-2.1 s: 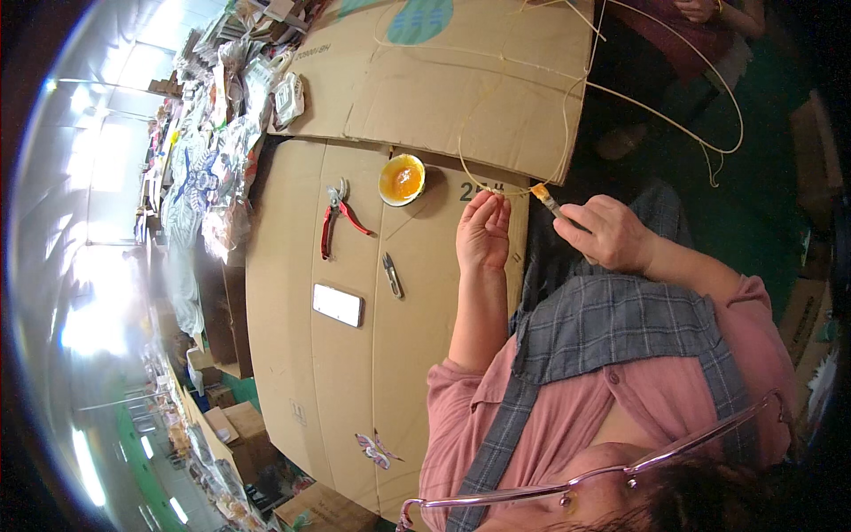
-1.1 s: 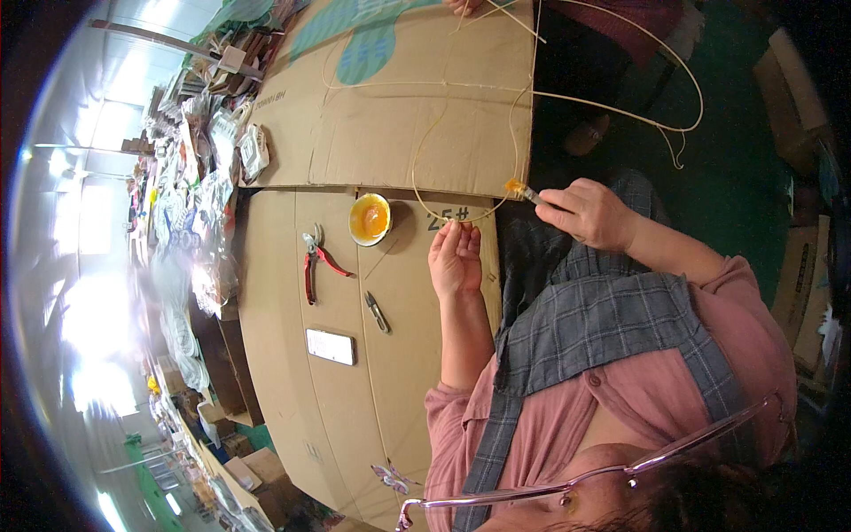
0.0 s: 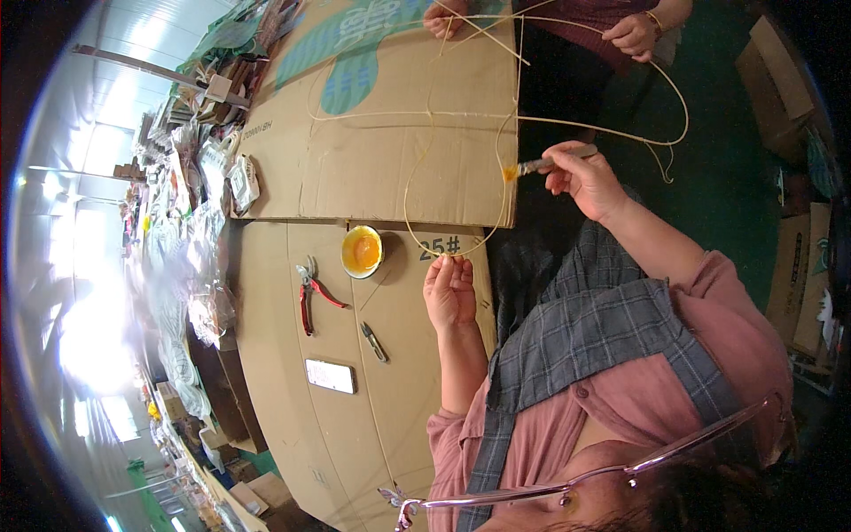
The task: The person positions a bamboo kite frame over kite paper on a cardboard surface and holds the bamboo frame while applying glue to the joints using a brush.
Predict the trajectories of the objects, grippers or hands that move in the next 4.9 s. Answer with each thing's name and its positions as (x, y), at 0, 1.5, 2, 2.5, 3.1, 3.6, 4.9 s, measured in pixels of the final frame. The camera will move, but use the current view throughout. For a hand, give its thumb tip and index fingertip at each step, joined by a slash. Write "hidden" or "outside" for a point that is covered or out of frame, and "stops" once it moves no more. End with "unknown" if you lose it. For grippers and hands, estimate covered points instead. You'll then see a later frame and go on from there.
glue brush: (543, 164) (530, 156) (528, 169) (531, 170) (363, 199) (366, 242) (346, 200)
left hand: (444, 260)/(444, 260) (443, 261)/(444, 260) (442, 261)/(443, 262) (443, 262)/(442, 262) (459, 260)/(458, 256) (474, 251)/(476, 248) (467, 255)/(468, 253)
right hand: (558, 154)/(549, 155) (534, 162)/(529, 152) (533, 177)/(527, 166) (538, 178)/(533, 169) (356, 197)/(360, 201) (367, 245)/(370, 243) (348, 174)/(354, 188)

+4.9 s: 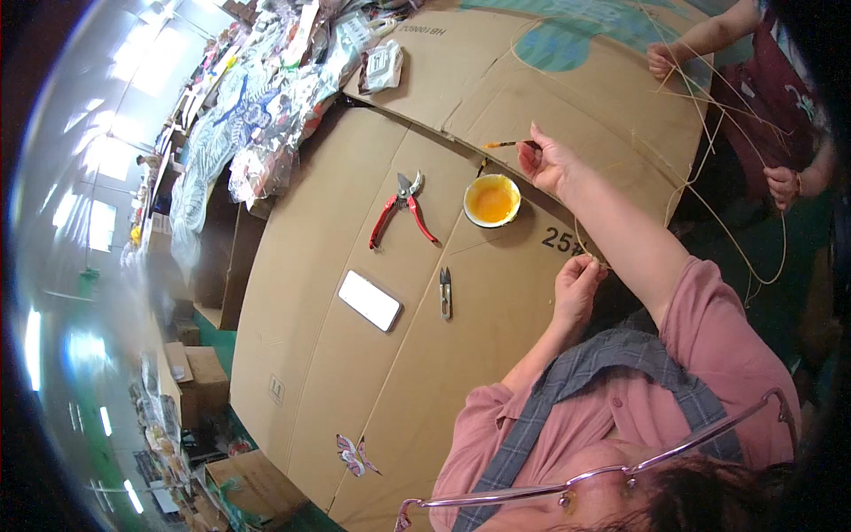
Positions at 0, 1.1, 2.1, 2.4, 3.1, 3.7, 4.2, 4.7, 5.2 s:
glue brush: (512, 144) (744, 129) (742, 132) (743, 135) (740, 146) (739, 158) (730, 170) (730, 186) (734, 192)
left hand: (596, 264)/(596, 263) (574, 263)/(570, 261) (571, 263)/(568, 260) (573, 262)/(572, 261) stops
right hand: (529, 123)/(527, 139) (758, 135)/(751, 130) (750, 130)/(744, 129) (753, 135)/(747, 135) (747, 142)/(740, 144) (742, 154)/(736, 156) (731, 172)/(727, 169) (730, 193)/(729, 189) (744, 192)/(736, 188)

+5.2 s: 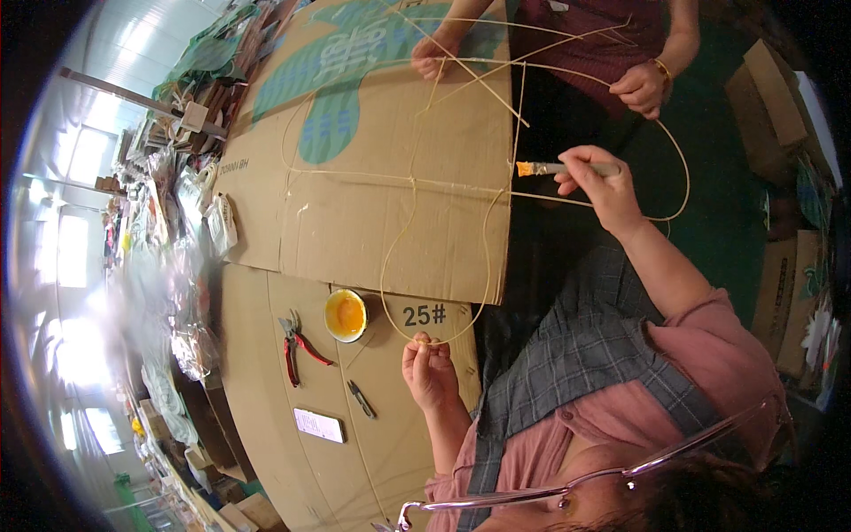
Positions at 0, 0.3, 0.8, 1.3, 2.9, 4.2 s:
glue brush: (561, 169) (549, 170) (554, 166) (561, 178) (560, 129) (560, 70)
right hand: (573, 160)/(563, 160) (557, 160)/(550, 164) (564, 155)/(556, 158) (564, 187)/(560, 178) (576, 122)/(568, 124) (565, 69)/(560, 67)

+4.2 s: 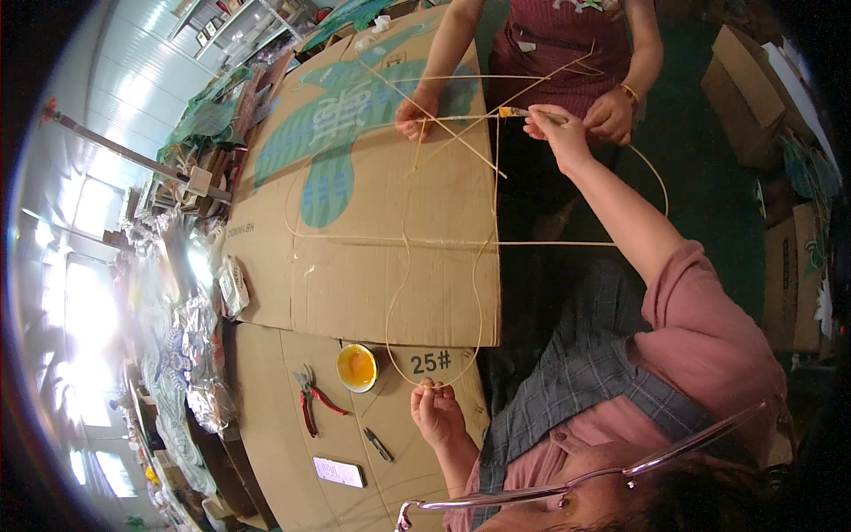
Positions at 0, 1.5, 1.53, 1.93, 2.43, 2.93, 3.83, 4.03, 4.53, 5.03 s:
bamboo kite frame: (455, 241) (455, 227) (455, 229) (456, 226) (458, 224) (474, 213) hidden hidden hidden hidden
glue brush: (531, 114) (513, 250) (509, 261) (501, 278) (524, 285) (511, 359) (389, 383) stops
left hand: (427, 389)/(425, 389) (426, 386)/(425, 387) (426, 386)/(425, 387) (428, 384)/(426, 384) (429, 383)/(428, 383) (430, 378)/(433, 368) (472, 366)/(482, 355) (454, 391)/(463, 394) unknown
right hand: (534, 113)/(530, 112) (526, 272)/(518, 266) (526, 277)/(518, 272) (515, 292)/(508, 284) (529, 302)/(522, 295) (549, 332)/(524, 338) (423, 400)/(392, 387) (447, 412)/(418, 391) (619, 332)/(606, 317) (599, 252)/(596, 249)

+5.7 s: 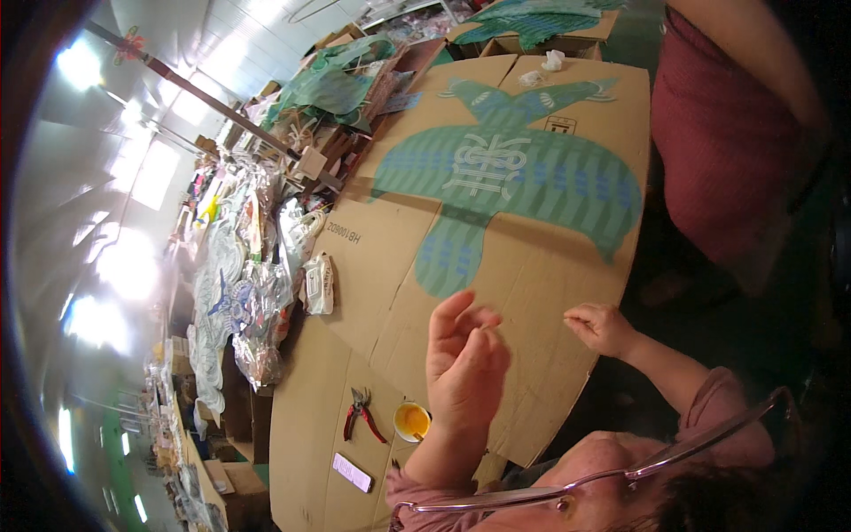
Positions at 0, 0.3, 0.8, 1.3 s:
left hand: (476, 336)/(466, 298) (415, 407)/(417, 411) (380, 432)/(400, 447) (360, 436)/(375, 431)
right hand: (575, 323)/(574, 318) (549, 343)/(549, 336) (549, 301)/(544, 288) outside

